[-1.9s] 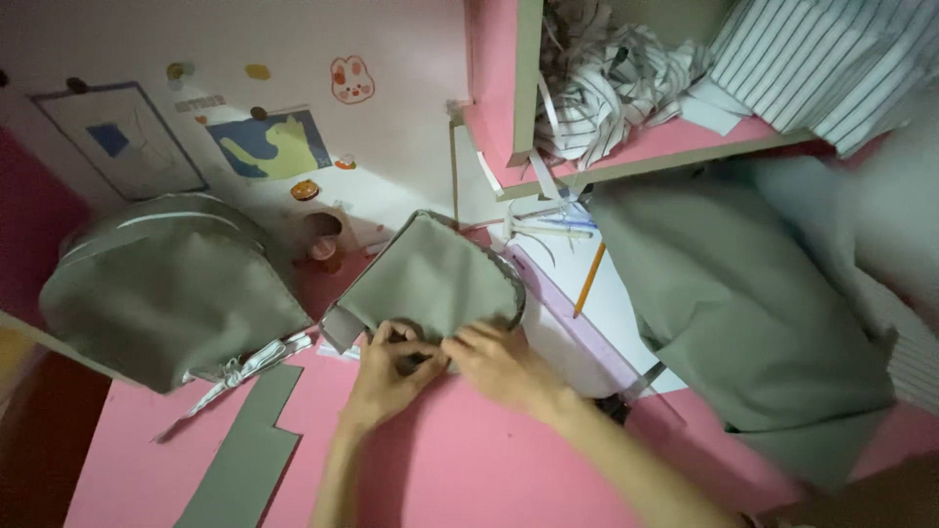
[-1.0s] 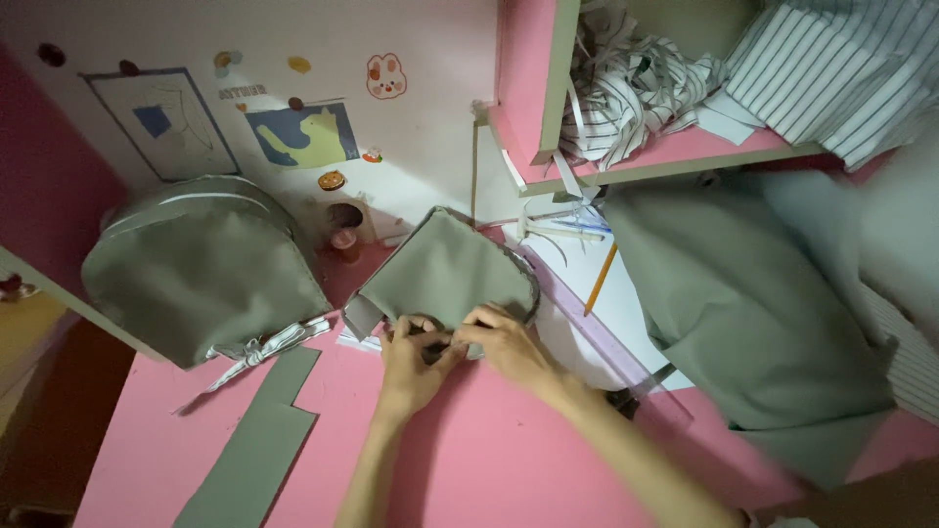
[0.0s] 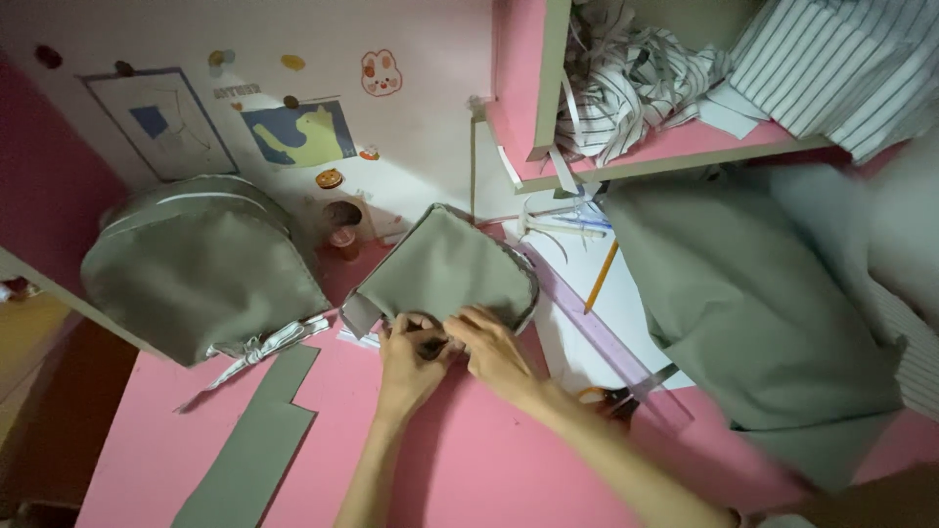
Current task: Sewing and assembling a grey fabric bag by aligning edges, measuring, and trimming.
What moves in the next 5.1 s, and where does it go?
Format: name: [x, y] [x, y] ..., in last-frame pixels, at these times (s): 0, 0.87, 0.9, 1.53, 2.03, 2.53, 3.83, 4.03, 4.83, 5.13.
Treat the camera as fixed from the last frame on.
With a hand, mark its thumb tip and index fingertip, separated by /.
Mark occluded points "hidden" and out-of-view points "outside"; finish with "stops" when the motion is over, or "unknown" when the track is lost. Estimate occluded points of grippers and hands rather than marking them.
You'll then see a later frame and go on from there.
sewing needle with thread: [446, 329] [442, 331] [433, 331] [638, 463] hidden hidden [516, 311] [494, 345] [477, 344] [476, 345]
left hand: [458, 349]/[452, 341] [453, 349]/[450, 340] [451, 349]/[447, 340] [467, 350]/[471, 336] [466, 354]/[470, 346] [415, 315]/[404, 303] [473, 344]/[458, 363] [467, 338]/[439, 366] [455, 324]/[429, 362] [459, 326]/[444, 359]
right hand: [472, 347]/[437, 331] [456, 346]/[438, 351] [449, 346]/[432, 351] [653, 510]/[666, 523] unknown

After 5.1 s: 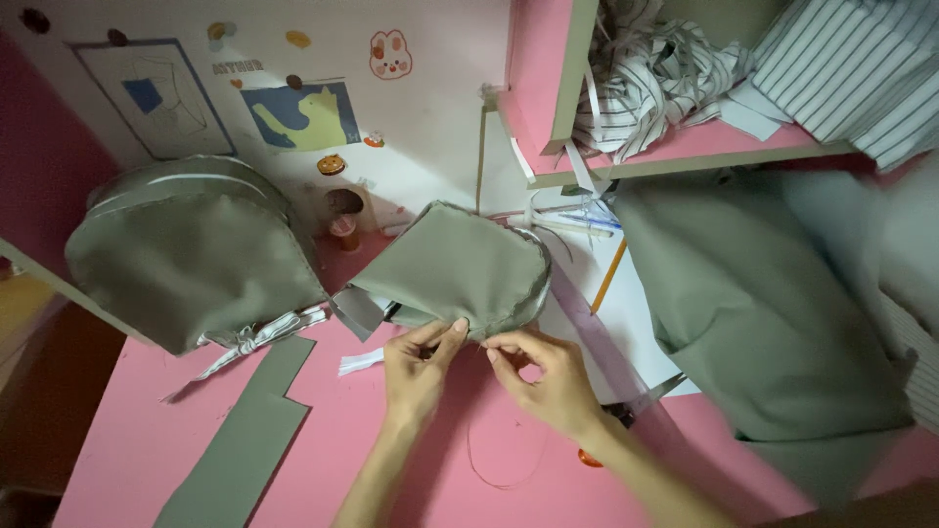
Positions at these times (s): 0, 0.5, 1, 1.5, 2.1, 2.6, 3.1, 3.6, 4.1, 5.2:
small grey fabric pouch with zipper: [450, 271] [451, 268] [454, 269] [454, 275] [440, 277] [444, 284] [436, 284] stops
left hand: [464, 323]/[447, 357] [470, 327]/[463, 352] [470, 323]/[447, 359] [479, 330]/[459, 367] [476, 326]/[435, 361] [484, 336]/[464, 371] [475, 343]/[464, 366] [480, 340]/[455, 369] [480, 347]/[452, 373] [470, 344]/[461, 365]
right hand: [492, 354]/[486, 347] [495, 354]/[488, 353] [494, 347]/[491, 344] [502, 343]/[507, 348] [494, 349]/[494, 349] [510, 340]/[501, 342] [491, 355]/[488, 351] [492, 357]/[488, 351] [493, 360]/[487, 358] [490, 337]/[499, 353]

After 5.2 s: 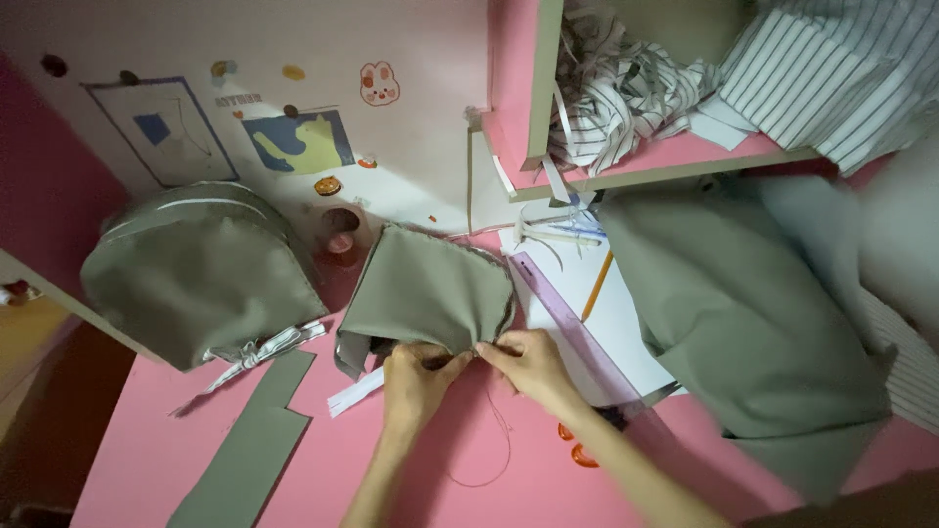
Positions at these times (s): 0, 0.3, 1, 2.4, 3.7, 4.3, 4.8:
sewing needle with thread: [477, 351] [475, 354] [476, 357] [479, 345] [716, 268] [869, 224] [839, 227]
left hand: [462, 355]/[453, 376] [463, 362]/[449, 377] [464, 362]/[447, 382] [465, 347]/[461, 368] [470, 350]/[423, 377] [465, 352]/[421, 378] [478, 385]/[479, 365]
right hand: [482, 348]/[491, 364] [479, 354]/[487, 363] [479, 358]/[490, 375] [484, 340]/[483, 343] [754, 229]/[778, 225] outside [846, 218]/[861, 189]

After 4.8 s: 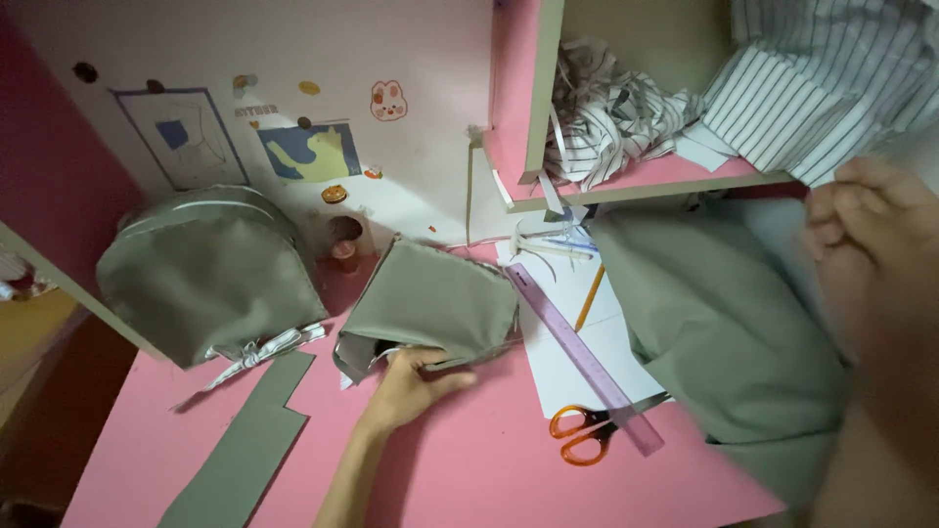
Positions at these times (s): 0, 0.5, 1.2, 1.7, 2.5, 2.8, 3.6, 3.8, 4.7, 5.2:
small grey fabric pouch with zipper: [430, 304] [418, 290] [410, 292] [414, 297] [414, 302] [422, 304] stops
sewing needle with thread: [805, 235] [481, 314] [483, 288] [485, 295] [474, 305] [491, 287] [468, 339] stops
left hand: [472, 380]/[474, 362] [429, 332]/[426, 338] [408, 318]/[424, 324] [436, 327]/[395, 361] [431, 330]/[411, 365] [435, 333]/[405, 355] [461, 350]/[463, 334] [459, 347]/[457, 333] [463, 353]/[460, 338] [466, 351]/[460, 337]
right hand: [812, 226]/[824, 200] [496, 317]/[491, 307] [494, 288]/[487, 294] [497, 295]/[490, 301] [496, 307]/[488, 312] [510, 288]/[501, 285] [491, 324]/[471, 337] [497, 328]/[477, 339] stops

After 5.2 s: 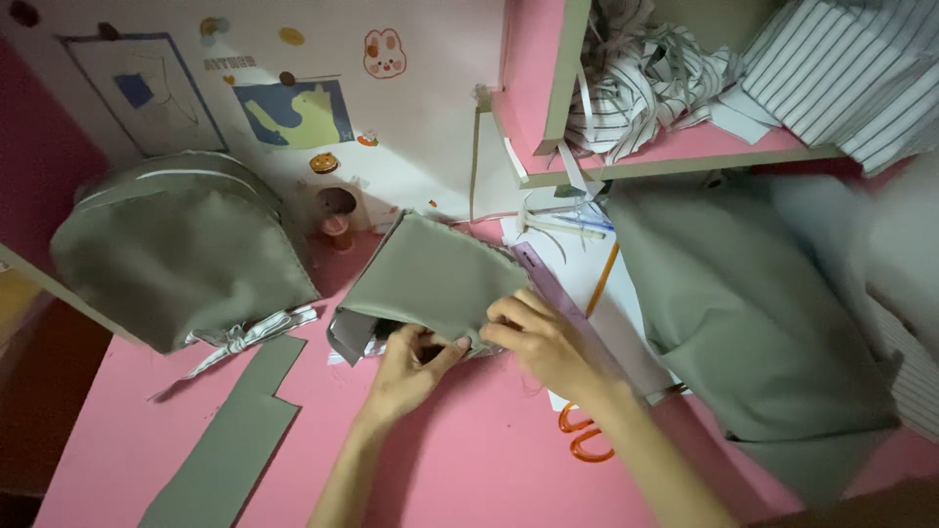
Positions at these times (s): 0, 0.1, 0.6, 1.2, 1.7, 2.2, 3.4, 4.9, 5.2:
left hand: [472, 344]/[466, 328] [471, 345]/[465, 334] [473, 353]/[466, 339] [476, 358]/[479, 349] [476, 360]/[479, 357] [470, 361]/[473, 363] [463, 356]/[466, 362] [478, 344]/[464, 347] [469, 355]/[460, 350]
right hand: [508, 328]/[486, 339] [508, 329]/[486, 343] [501, 325]/[487, 346] [494, 337]/[489, 340] [491, 333]/[483, 343] [491, 337]/[482, 346] [484, 321]/[470, 346] stops

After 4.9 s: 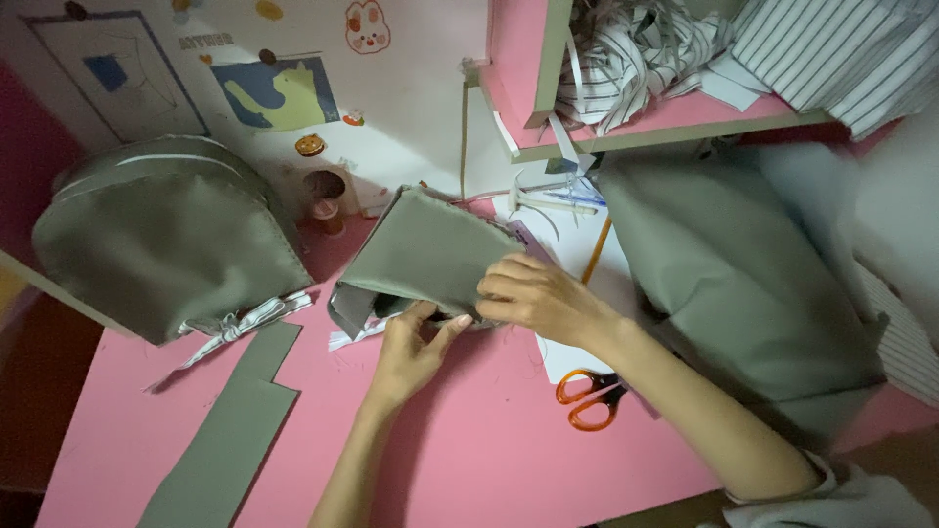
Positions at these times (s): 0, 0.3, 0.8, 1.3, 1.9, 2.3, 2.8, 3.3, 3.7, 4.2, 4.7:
sewing needle with thread: [477, 309] [471, 315] [478, 319] [484, 314] [477, 309] [503, 298] [514, 302] stops
left hand: [473, 319]/[459, 323] [464, 332]/[455, 327] [470, 334]/[460, 330] [476, 329]/[456, 340] [475, 317]/[456, 337] [473, 329]/[465, 320] [470, 311]/[473, 319] [476, 313]/[476, 316] [479, 325]/[448, 306] [485, 331]/[478, 312] [473, 329]/[475, 321]
right hand: [488, 298]/[478, 306] [484, 299]/[483, 309] [498, 302]/[479, 326] [486, 309]/[482, 311] [491, 301]/[476, 320] [503, 296]/[493, 300] [514, 307]/[509, 288] [494, 328]/[497, 313] [513, 313]/[516, 307] [509, 320]/[507, 312] [497, 331]/[504, 308]

